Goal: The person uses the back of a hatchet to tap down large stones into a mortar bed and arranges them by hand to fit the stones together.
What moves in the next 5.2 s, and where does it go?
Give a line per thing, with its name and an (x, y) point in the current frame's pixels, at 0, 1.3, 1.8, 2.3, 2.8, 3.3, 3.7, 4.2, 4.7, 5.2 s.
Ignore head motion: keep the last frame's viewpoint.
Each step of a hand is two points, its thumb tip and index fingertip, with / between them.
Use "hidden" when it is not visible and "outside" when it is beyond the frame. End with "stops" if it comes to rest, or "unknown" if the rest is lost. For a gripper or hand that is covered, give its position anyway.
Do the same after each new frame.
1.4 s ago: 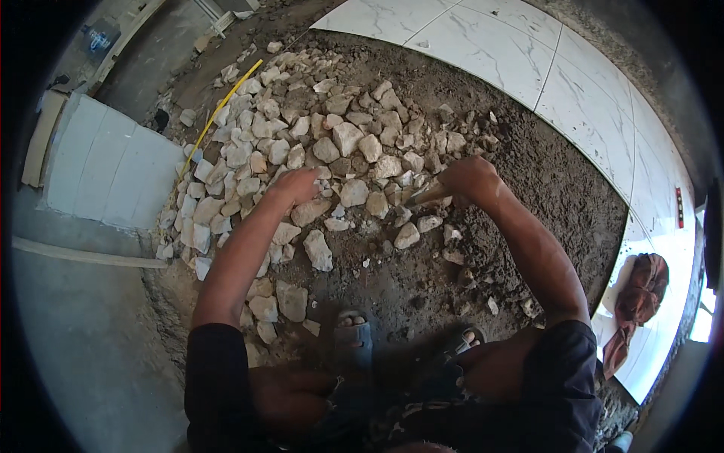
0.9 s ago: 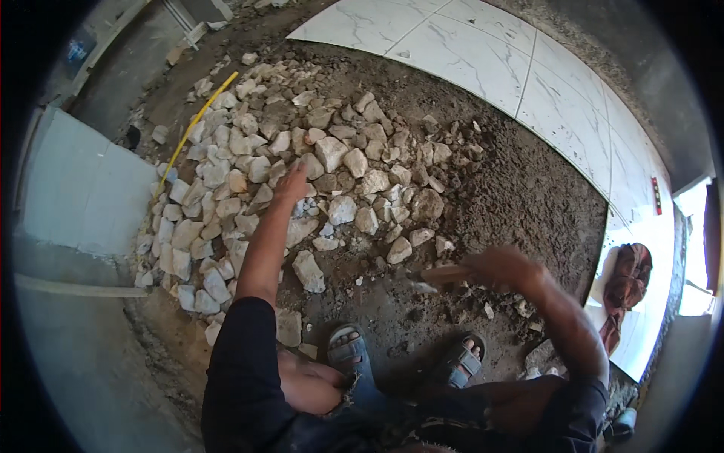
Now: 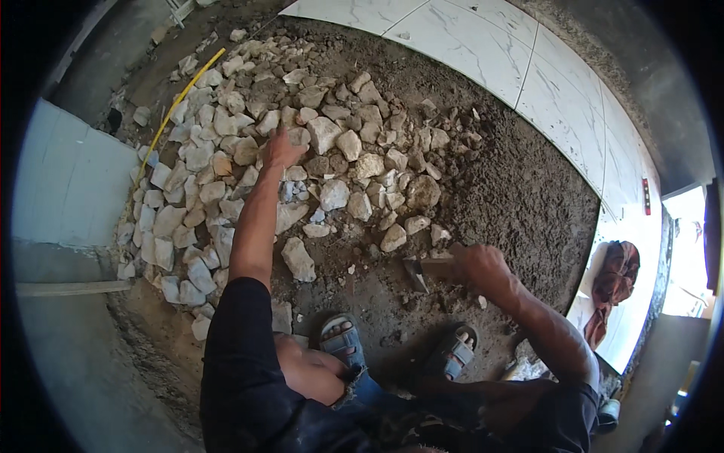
hatchet with wooden handle: (436, 268) (454, 261) (458, 276) hidden (292, 73) (328, 152) (434, 16) outside (313, 51) (315, 136)
grey-beige rounded stone: (297, 137) (306, 140) (291, 144) (282, 149) stops
left hand: (304, 150)/(284, 127) (305, 148)/(304, 136) (301, 152)/(291, 134) (298, 191)/(273, 159) (296, 190)/(271, 161) (302, 189)/(275, 160) (307, 181)/(279, 151) (302, 185)/(275, 155) (298, 186)/(272, 157) (306, 181)/(279, 153)
right hand: (456, 267)/(460, 259) (479, 262)/(479, 258) (480, 294)/(482, 276) outside (310, 106)/(327, 111) (333, 170)/(340, 166) (333, 106)/(340, 101) (310, 39)/(323, 29) (313, 119)/(325, 103) (328, 177)/(339, 181)

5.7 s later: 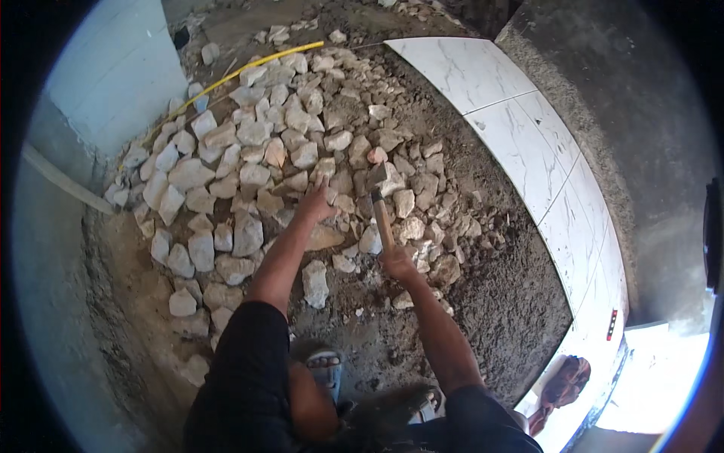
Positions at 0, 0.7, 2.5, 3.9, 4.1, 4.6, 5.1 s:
hatchet with wooden handle: (381, 215) (633, 166) (550, 97) (459, 250) (422, 299) (412, 334) (407, 336)
large white angular stone: (391, 179) (391, 179) (391, 179) (391, 179) (391, 179) (397, 178) (394, 149)
left hand: (332, 211)/(317, 171) (327, 213)/(313, 173) (321, 214)/(308, 175) (325, 210)/(310, 170) (328, 205)/(315, 175) (384, 187)/(363, 166) (382, 159)/(370, 142)
right hand: (379, 252)/(383, 250) (560, 142)/(555, 141) (483, 157)/(474, 159) (476, 296)/(476, 286) (447, 331)/(449, 314) (441, 361)/(440, 347) (437, 365)/(437, 355)

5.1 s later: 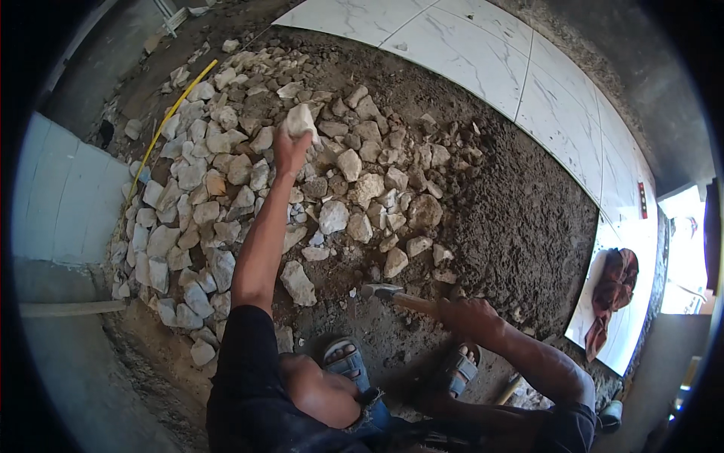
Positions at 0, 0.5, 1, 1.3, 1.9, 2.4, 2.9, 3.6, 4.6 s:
hatchet with wooden handle: (409, 301) (416, 305) (411, 274) (418, 291) (415, 271) (421, 274) (508, 84) (309, 61) (325, 156)
large white angular stone: (300, 121) (327, 148) (329, 141) (324, 143) (321, 147) (325, 151) (315, 154) stops
left hand: (312, 132)/(297, 121) (325, 166)/(317, 148) (328, 159)/(308, 138) (322, 160)/(309, 135) (332, 158)/(305, 139) (332, 162)/(316, 149) (306, 170)/(290, 156) (265, 264)/(251, 229) (274, 276)/(247, 240)
right hand: (453, 322)/(450, 311) (449, 326)/(454, 317) (432, 312)/(438, 303) (438, 324)/(447, 315) (436, 310)/(443, 301) (440, 314)/(450, 307) (497, 211)/(509, 165) (324, 119)/(336, 112) (332, 197)/(345, 190)

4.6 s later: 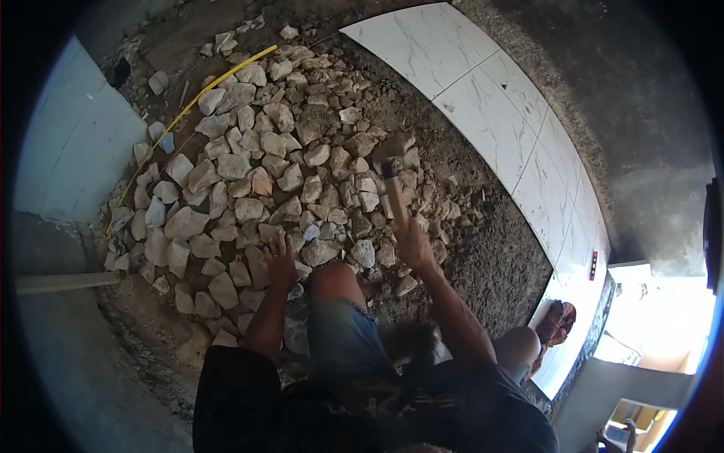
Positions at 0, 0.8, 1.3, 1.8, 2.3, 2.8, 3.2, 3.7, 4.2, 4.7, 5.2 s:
hatchet with wooden handle: (396, 195) (400, 230) (386, 212) (366, 206) (384, 204) (358, 203) (374, 188) (379, 170) (437, 189) (462, 181) (410, 232)
left hand: (303, 272)/(287, 235) (308, 246)/(298, 224) (296, 258)/(293, 236) (295, 256)/(292, 235) (294, 255)/(294, 235) (292, 257)/(291, 238) (313, 241)/(311, 221) (288, 268)/(285, 246) (288, 260)/(287, 244) (293, 260)/(291, 243) (295, 254)/(294, 235)
right hand: (396, 231)/(402, 226) (406, 261)/(411, 253) (390, 226)/(394, 218) (374, 223)/(375, 207) (387, 229)/(391, 220) (365, 227)/(365, 212) (384, 218)/(383, 205) (373, 204)/(381, 195) (429, 232)/(439, 220) (458, 222)/(461, 220) (414, 261)/(418, 258)

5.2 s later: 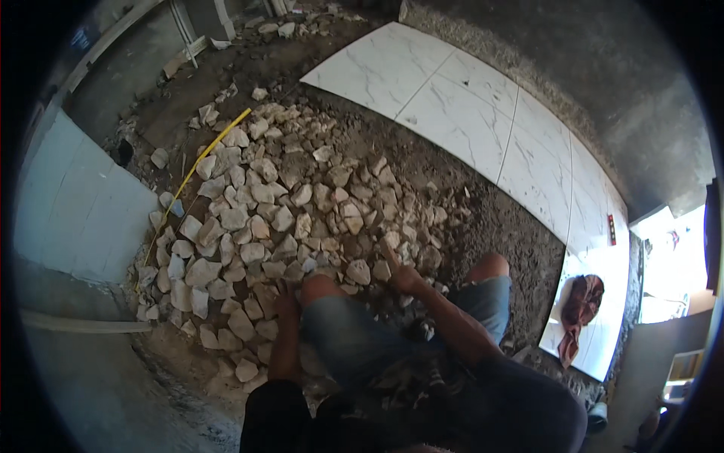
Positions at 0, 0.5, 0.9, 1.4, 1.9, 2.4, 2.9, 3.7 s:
hatchet with wooden handle: (386, 249) (386, 211) (393, 259) (403, 270) (400, 272) (442, 23) (407, 109) (442, 32)
right hand: (397, 274)/(401, 271) (394, 242)/(398, 234) (406, 285)/(407, 283) (412, 287)/(419, 281) (406, 290)/(407, 286) (415, 60)/(428, 52) (414, 148)/(418, 143) (416, 73)/(423, 74)

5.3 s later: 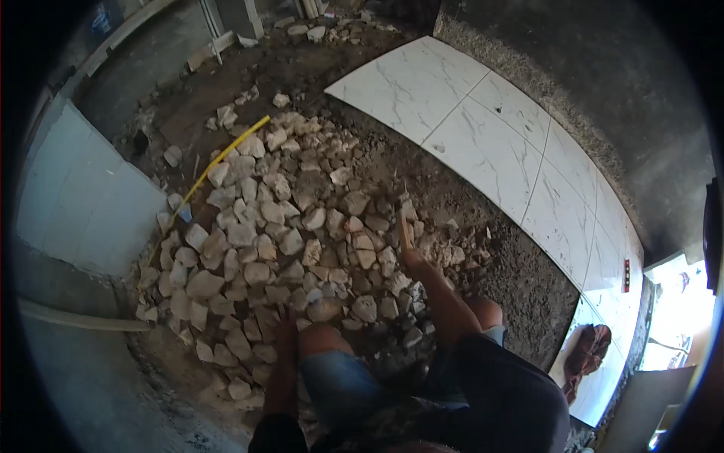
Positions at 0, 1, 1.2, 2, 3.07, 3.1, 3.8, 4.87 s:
hatchet with wooden handle: (404, 226) (427, 125) (432, 145) (396, 218) (409, 229) (411, 234) (416, 235) (505, 128)
right hand: (406, 247)/(410, 247) (419, 167)/(422, 173) (407, 182)/(410, 182) (400, 246)/(400, 252) (415, 236)/(415, 240) (410, 253)/(410, 258) (414, 269)/(415, 269) (476, 191)/(476, 196)

